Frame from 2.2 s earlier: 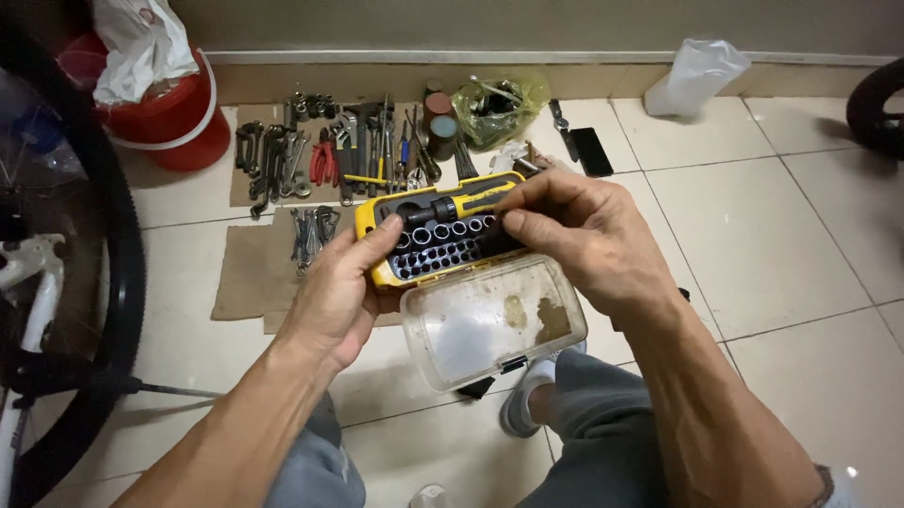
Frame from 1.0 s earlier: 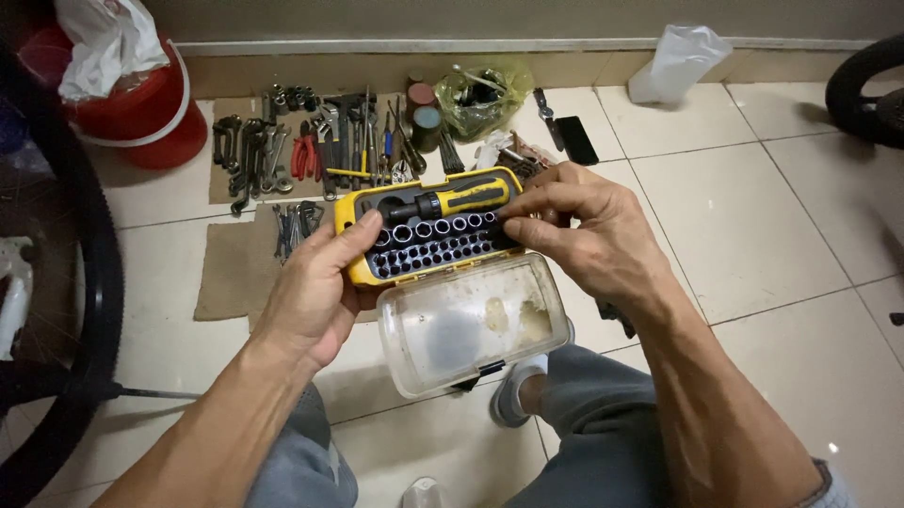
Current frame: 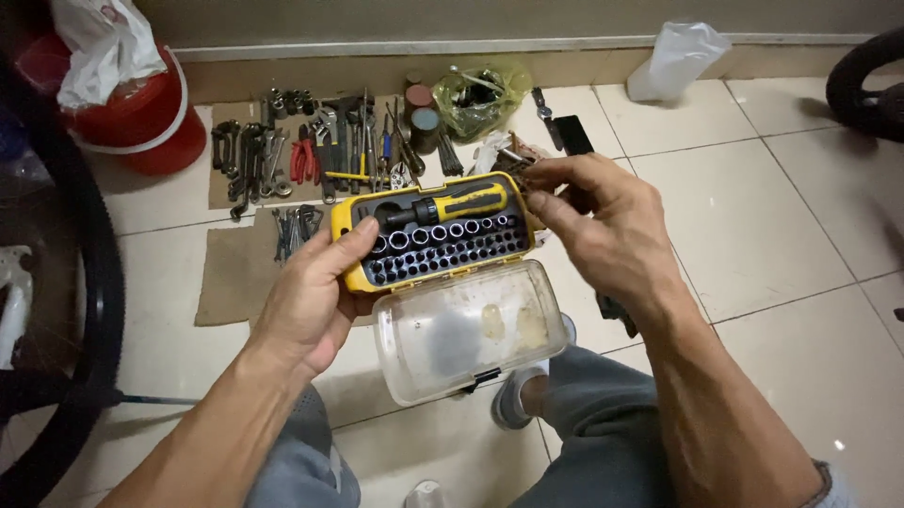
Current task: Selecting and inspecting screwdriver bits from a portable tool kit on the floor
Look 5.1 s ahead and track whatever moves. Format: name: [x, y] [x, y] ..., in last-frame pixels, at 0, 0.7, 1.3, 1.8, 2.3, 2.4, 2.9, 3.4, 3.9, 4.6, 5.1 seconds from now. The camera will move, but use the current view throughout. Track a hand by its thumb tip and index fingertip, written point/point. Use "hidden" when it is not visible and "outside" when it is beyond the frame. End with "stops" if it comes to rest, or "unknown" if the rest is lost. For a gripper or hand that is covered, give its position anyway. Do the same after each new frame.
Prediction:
yellow screwdriver bit case with clear lid: [439, 250] [405, 254] [409, 254] [406, 250] [392, 255] [389, 256] [384, 257] [390, 258] [396, 255] stops
black rag: [468, 388] [464, 407] [462, 412] [442, 412] stops
left hand: [363, 230]/[383, 228] [330, 229]/[345, 235] [331, 225]/[348, 233] [330, 224]/[348, 231] [326, 233]/[351, 225] [324, 233]/[350, 228] [319, 239]/[347, 232] [319, 228]/[331, 233] [322, 230]/[337, 230] [326, 231]/[341, 231] [327, 229]/[344, 234]
right hand: [537, 202]/[529, 181] [501, 311]/[502, 305] [503, 287]/[514, 278] [512, 232]/[530, 210] [385, 271]/[376, 250] [379, 274]/[370, 252] [384, 256]/[375, 249] [471, 230]/[473, 223] [468, 234]/[470, 218] [476, 233]/[471, 222] [471, 243]/[466, 238]

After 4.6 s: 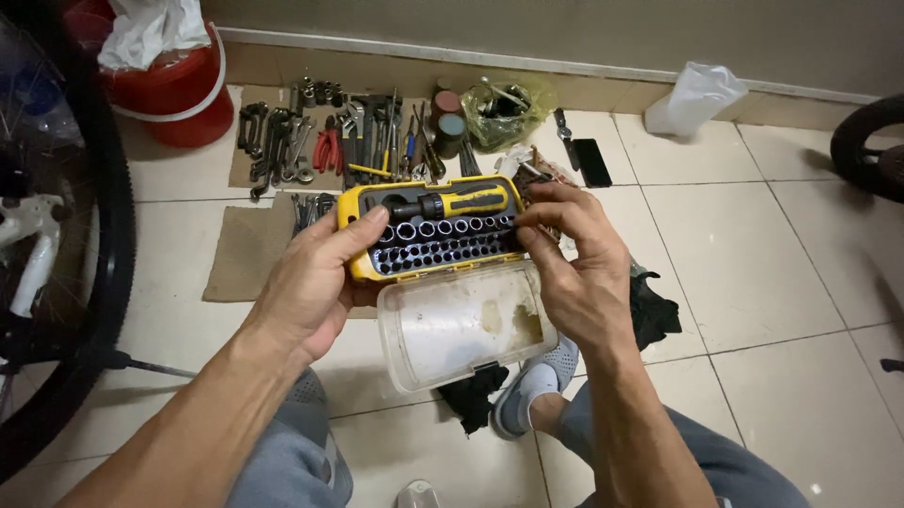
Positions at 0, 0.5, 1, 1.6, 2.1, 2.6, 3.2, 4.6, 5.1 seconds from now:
left hand: [377, 209]/[385, 212] [379, 207]/[388, 215] [387, 210]/[392, 215] [386, 220]/[404, 215] [395, 223]/[416, 225] [396, 224]/[415, 228] [391, 224]/[409, 223] [383, 231]/[399, 227] [387, 232]/[404, 227]
right hand: [519, 226]/[517, 215] [513, 236]/[511, 230] [498, 235]/[498, 231] [473, 257]/[470, 246] [445, 260]/[434, 245] [442, 254]/[435, 244] [477, 251]/[456, 219] [451, 265]/[451, 258] [446, 269]/[444, 262]

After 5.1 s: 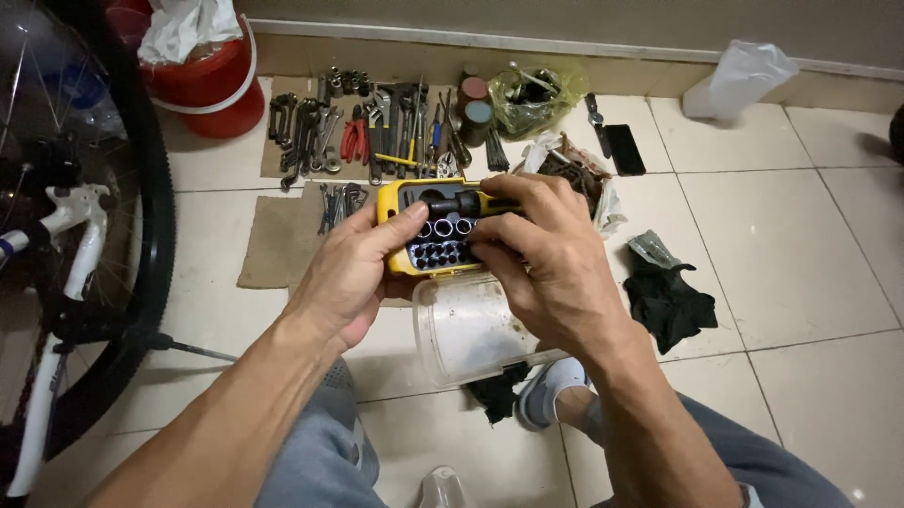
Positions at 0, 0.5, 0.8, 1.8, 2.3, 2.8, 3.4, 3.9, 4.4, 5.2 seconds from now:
yellow screwdriver bit case with clear lid: [470, 241] [471, 242] [469, 237] [452, 201] [452, 205] [460, 213] [461, 222] [464, 226] stops
black rag: [496, 389] [496, 389] [496, 389] [482, 360] [570, 296] [494, 389] stops
left hand: [415, 211]/[432, 206] [416, 213]/[431, 213] [409, 206]/[431, 205] [384, 186]/[402, 186] [386, 181]/[393, 188] [393, 183]/[400, 187] [404, 190]/[410, 194] [407, 188]/[413, 192] [407, 192]/[412, 194] [413, 204]/[429, 197]
right hand: [477, 251]/[476, 243] [477, 253]/[479, 246] [513, 224]/[512, 192] [496, 362]/[496, 348] [597, 266]/[592, 265] [593, 239]/[612, 222] [497, 225]/[502, 211] [471, 228]/[469, 219] [450, 233]/[444, 225] [434, 252]/[429, 234]

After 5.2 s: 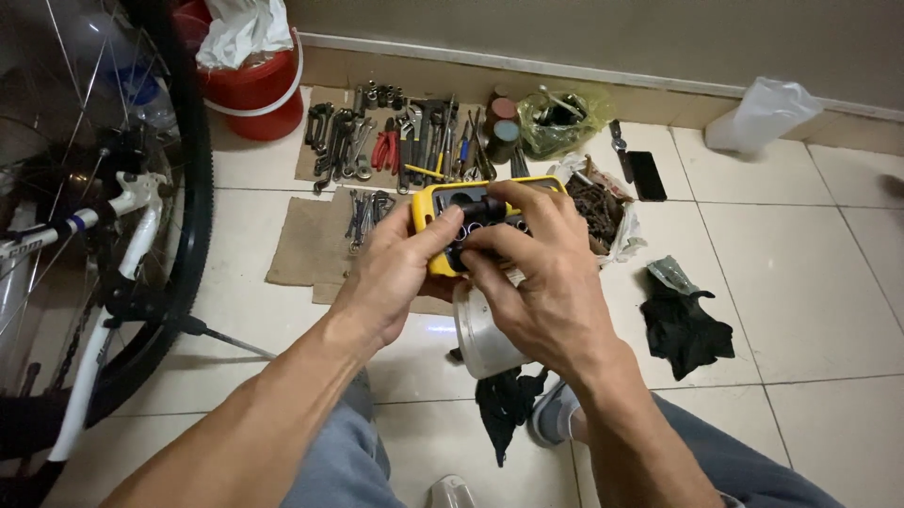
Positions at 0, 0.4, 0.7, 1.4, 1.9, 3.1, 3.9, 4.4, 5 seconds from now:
yellow screwdriver bit case with clear lid: [496, 241] [500, 245] [501, 246] [503, 248] [502, 242] [493, 241] [509, 245] [509, 249] [519, 254]
dark screwdriver bit: hidden hidden hidden hidden [553, 356] [562, 337] [574, 351] [575, 354] [582, 363]
left hand: [451, 215]/[463, 209] [461, 222]/[468, 216] [459, 221]/[469, 215] [462, 215]/[471, 215] [450, 214]/[467, 213] [435, 201]/[441, 209] [452, 217]/[471, 211] [456, 219]/[474, 211] [469, 219]/[485, 222]
right hand: [469, 261]/[465, 244] [466, 258]/[465, 248] [465, 259]/[464, 248] [490, 252]/[494, 242] [555, 279]/[555, 273] [571, 232]/[579, 215] [577, 240]/[574, 229] [547, 252]/[544, 240] [515, 257]/[510, 245]

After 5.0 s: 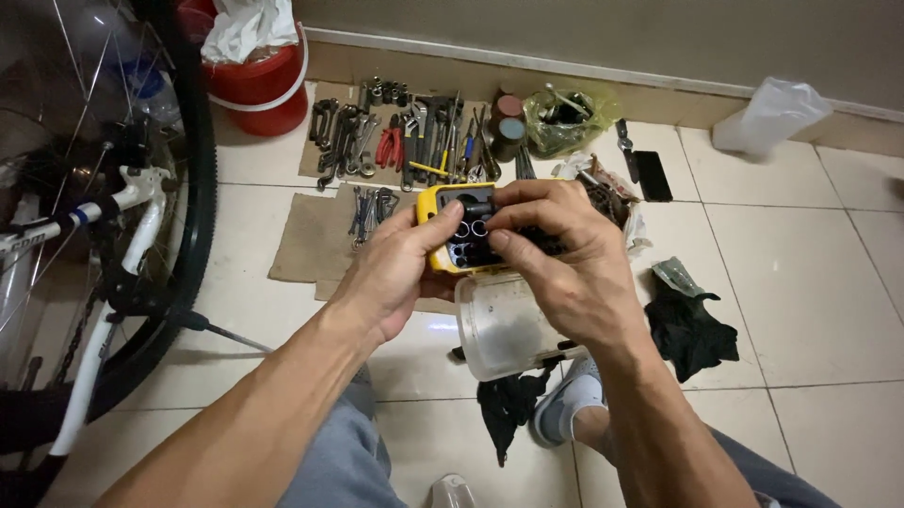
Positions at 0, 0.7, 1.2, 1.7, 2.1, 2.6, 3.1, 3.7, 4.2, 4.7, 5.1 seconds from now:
yellow screwdriver bit case with clear lid: [501, 241] [482, 241] [471, 240] [489, 240] [490, 242] [493, 242] [489, 235] stops
dark screwdriver bit: [566, 344] [548, 338] [542, 337] hidden hidden hidden [555, 332] [545, 328] stops
left hand: [450, 209]/[468, 211] [423, 214]/[444, 206] [414, 203]/[423, 211] [432, 210]/[451, 205] [438, 208]/[457, 213] [440, 210]/[460, 211] [424, 207]/[446, 208] [416, 206]/[435, 204] [418, 205]/[437, 199] [421, 205]/[438, 202] [422, 205]/[441, 205]
right hand: [496, 243]/[490, 231] [531, 235]/[529, 229] [532, 226]/[531, 224] [459, 246]/[454, 234] [458, 250]/[452, 232] [475, 240]/[464, 221] [564, 263]/[570, 250] [561, 325]/[559, 307] [554, 334]/[555, 309] [557, 328]/[555, 313] [563, 327]/[560, 312]

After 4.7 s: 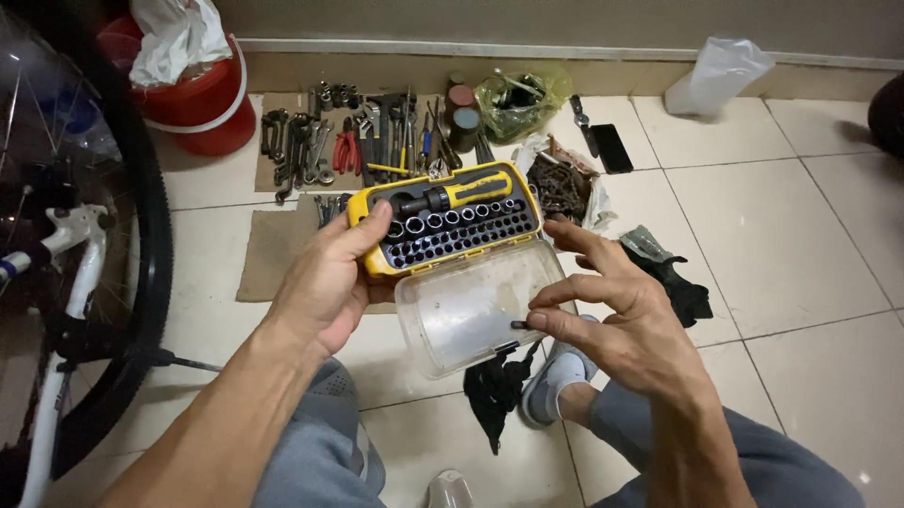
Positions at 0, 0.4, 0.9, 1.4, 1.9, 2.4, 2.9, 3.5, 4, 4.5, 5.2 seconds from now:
yellow screwdriver bit case with clear lid: [453, 237] [454, 237] [453, 235] [453, 237] [457, 240] [456, 245] [455, 244] [457, 245] [458, 247] [456, 250] [452, 274]
dark screwdriver bit: [520, 325] [524, 329] [526, 323] [526, 323] [526, 316] [572, 267] [559, 240] [529, 226] hidden hidden hidden
left hand: [382, 211]/[404, 207] [383, 211]/[407, 210] [378, 210]/[402, 206] [378, 212]/[400, 208] [385, 215]/[407, 208] [382, 220]/[405, 217] [382, 217]/[403, 215] [388, 218]/[412, 216] [391, 219]/[415, 215] [387, 212]/[398, 219] [392, 235]/[403, 246]
right hand: [532, 330]/[530, 315] [538, 329]/[534, 313] [543, 336]/[537, 311] [543, 320]/[540, 316] [541, 323]/[536, 321] [592, 285]/[606, 272] [574, 263]/[585, 233] [535, 246]/[537, 218] [527, 240]/[517, 227] [584, 226]/[599, 198] [574, 247]/[552, 229]

